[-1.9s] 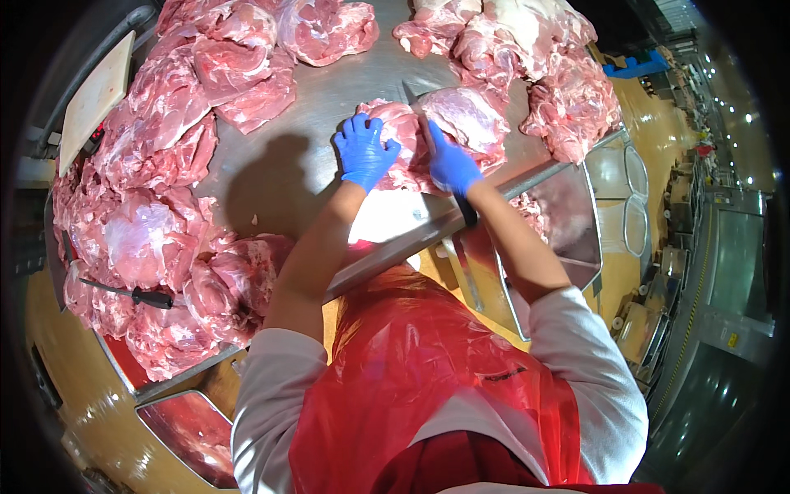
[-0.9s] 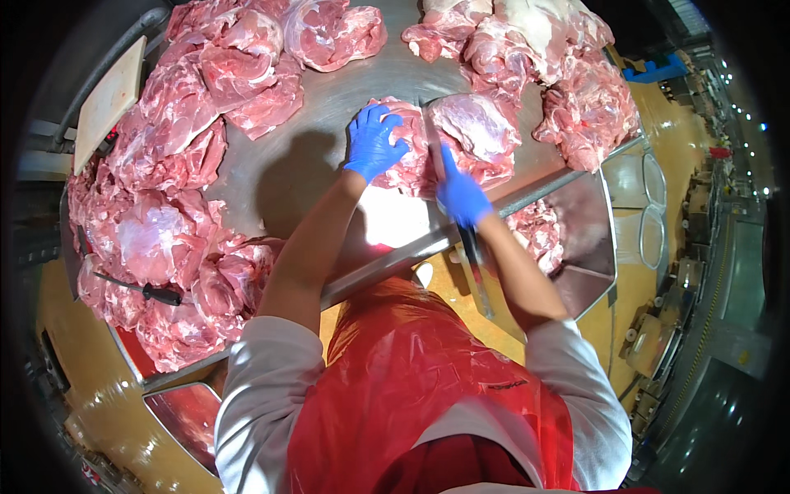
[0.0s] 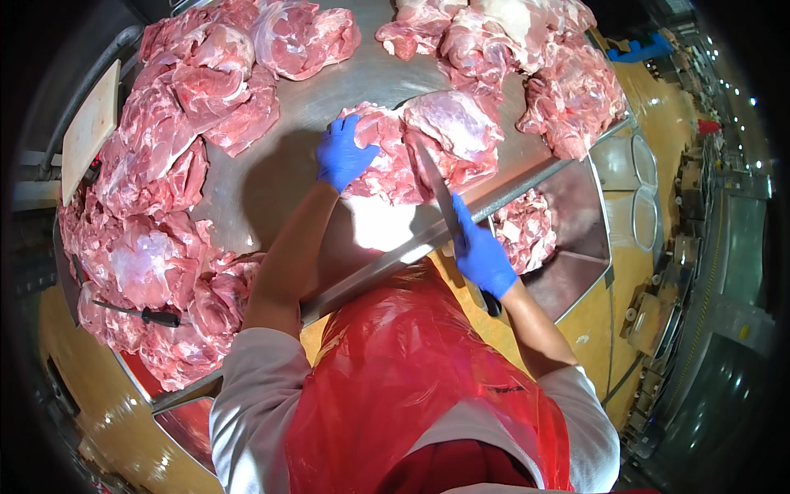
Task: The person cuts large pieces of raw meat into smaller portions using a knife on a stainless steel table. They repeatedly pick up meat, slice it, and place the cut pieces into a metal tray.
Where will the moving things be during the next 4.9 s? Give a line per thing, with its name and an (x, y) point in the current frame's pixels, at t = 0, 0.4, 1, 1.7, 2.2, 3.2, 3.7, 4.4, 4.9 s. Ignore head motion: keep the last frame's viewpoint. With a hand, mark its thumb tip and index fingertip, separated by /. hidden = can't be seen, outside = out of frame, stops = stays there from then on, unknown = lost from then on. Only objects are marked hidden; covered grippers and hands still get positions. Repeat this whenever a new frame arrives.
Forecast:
large black-handled butcher knife: (449, 212) (434, 214) (407, 174) (432, 178) (463, 170) (445, 170) (450, 170) (441, 207) (447, 215)
small ragged cut of meat: (377, 153) (369, 156) (353, 172) (313, 147) stops
left hand: (374, 147)/(358, 116) (362, 152)/(344, 121) (364, 163)/(361, 135) (357, 215)/(351, 208) (427, 196)/(422, 192) (379, 153)/(365, 146) (397, 158)/(386, 146) (391, 170)/(382, 175) (397, 144)/(389, 151)
right hand: (459, 240)/(460, 191) (446, 238)/(441, 196) (409, 197)/(415, 156) (463, 210)/(451, 177) (483, 204)/(480, 167) (459, 197)/(456, 153) (465, 199)/(463, 158) (466, 236)/(448, 197) (467, 232)/(451, 196)

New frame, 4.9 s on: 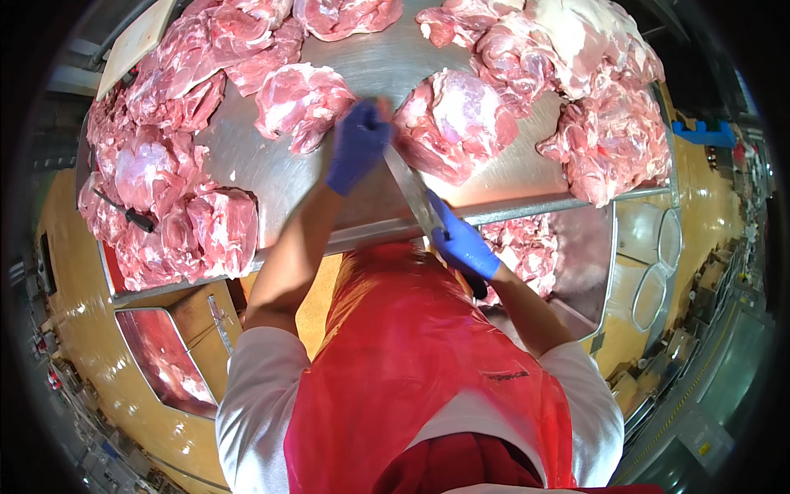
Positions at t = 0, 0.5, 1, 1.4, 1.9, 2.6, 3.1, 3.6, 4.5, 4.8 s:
large black-handled butcher knife: (423, 210) (528, 124) (453, 119) (214, 72) (267, 73) (459, 133) (569, 186) (337, 151) (448, 184) (413, 120)
narrow black-handled knife: (127, 214) (127, 214) (127, 214) (127, 214) (127, 214) (127, 214) (127, 214) (122, 219) (281, 182) (367, 296)
small ragged cut of meat: (302, 105) (302, 105) (302, 105) (302, 105) (302, 105) (414, 162) hidden hidden hidden hidden
round meat cut with silvery membrane: (454, 125) (454, 125) (398, 160) (168, 147) (105, 149) stops
left hand: (388, 121)/(377, 126) (356, 142)/(366, 144) (360, 161)/(386, 150) (132, 168)/(159, 133) (125, 163)/(129, 158) (407, 150)/(417, 145) (441, 223)/(443, 210) (152, 227)/(145, 219) (333, 239)/(309, 222) (414, 277)/(404, 259)
right hand: (439, 234)/(435, 192) (525, 147)/(521, 140) (465, 143)/(460, 140) (210, 81)/(212, 86) (267, 93)/(271, 96) (452, 146)/(447, 138) (550, 201)/(548, 198) (357, 179)/(371, 193) (408, 113)/(405, 113) (417, 150)/(434, 167)

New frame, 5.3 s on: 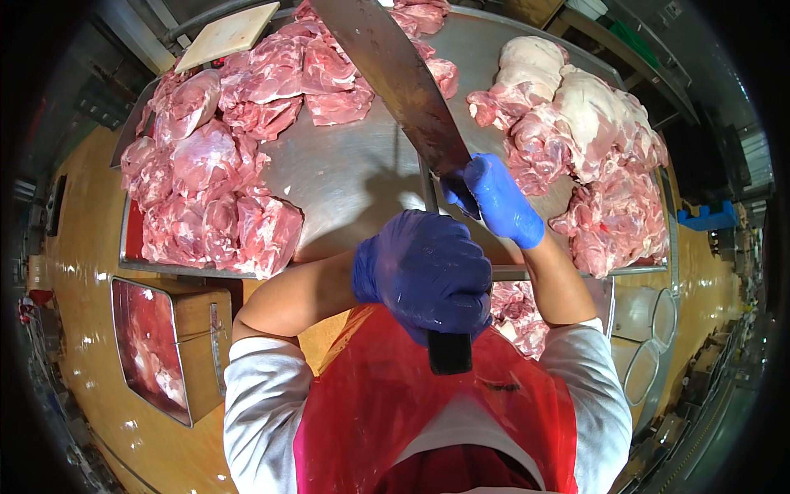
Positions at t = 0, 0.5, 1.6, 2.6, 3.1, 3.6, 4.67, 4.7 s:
large black-handled butcher knife: (426, 117) (484, 212) (386, 213) (356, 189) (403, 132) (452, 188) (547, 245) (554, 246)
narrow black-handled knife: (439, 266) (384, 195) (513, 222) (424, 239) (398, 265) (267, 223) (177, 203) (177, 203)
left hand: (466, 317)/(468, 304) (441, 291)/(424, 277) (528, 237)/(504, 209) (448, 243)/(423, 236) (448, 285)/(420, 261) (312, 257)/(294, 217) (490, 204)/(493, 190) (498, 191)/(501, 176)
right hand: (461, 159)/(467, 200) (495, 224)/(499, 248) (468, 232)/(465, 227) (450, 216)/(458, 214) (428, 193)/(435, 207) (461, 194)/(479, 217) (551, 265)/(526, 282) (554, 265)/(531, 280)

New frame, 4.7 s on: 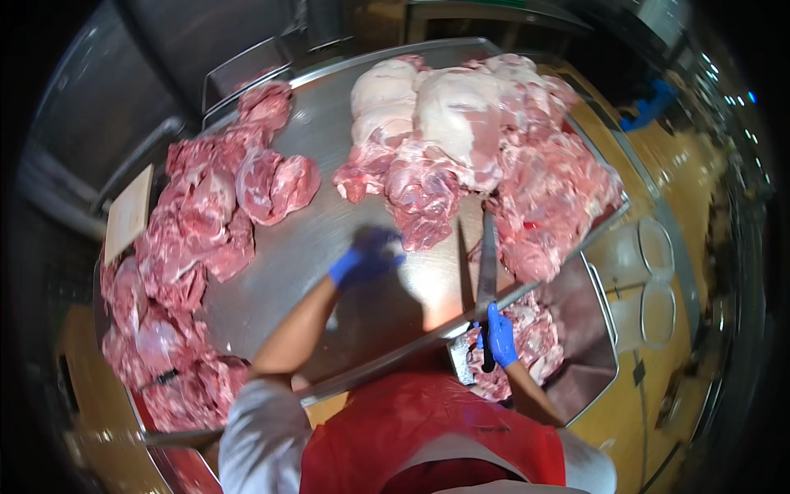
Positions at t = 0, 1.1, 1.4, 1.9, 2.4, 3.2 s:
large black-handled butcher knife: (486, 282) (499, 277) (494, 270) (496, 263) (515, 242) (360, 273)
large pork leg with white fat: (451, 136) (459, 139) (459, 140) (462, 159) (447, 203) (303, 304)
left hand: (397, 267)/(395, 248) (437, 129)/(428, 115) (426, 114)/(425, 116) (425, 172)/(425, 172) (408, 248)/(411, 243) (269, 294)/(280, 291)
right hand: (493, 303)/(478, 325) (484, 301)/(480, 310) (476, 298)/(474, 302) (482, 281)/(478, 289) (503, 265)/(501, 270) (349, 302)/(367, 292)

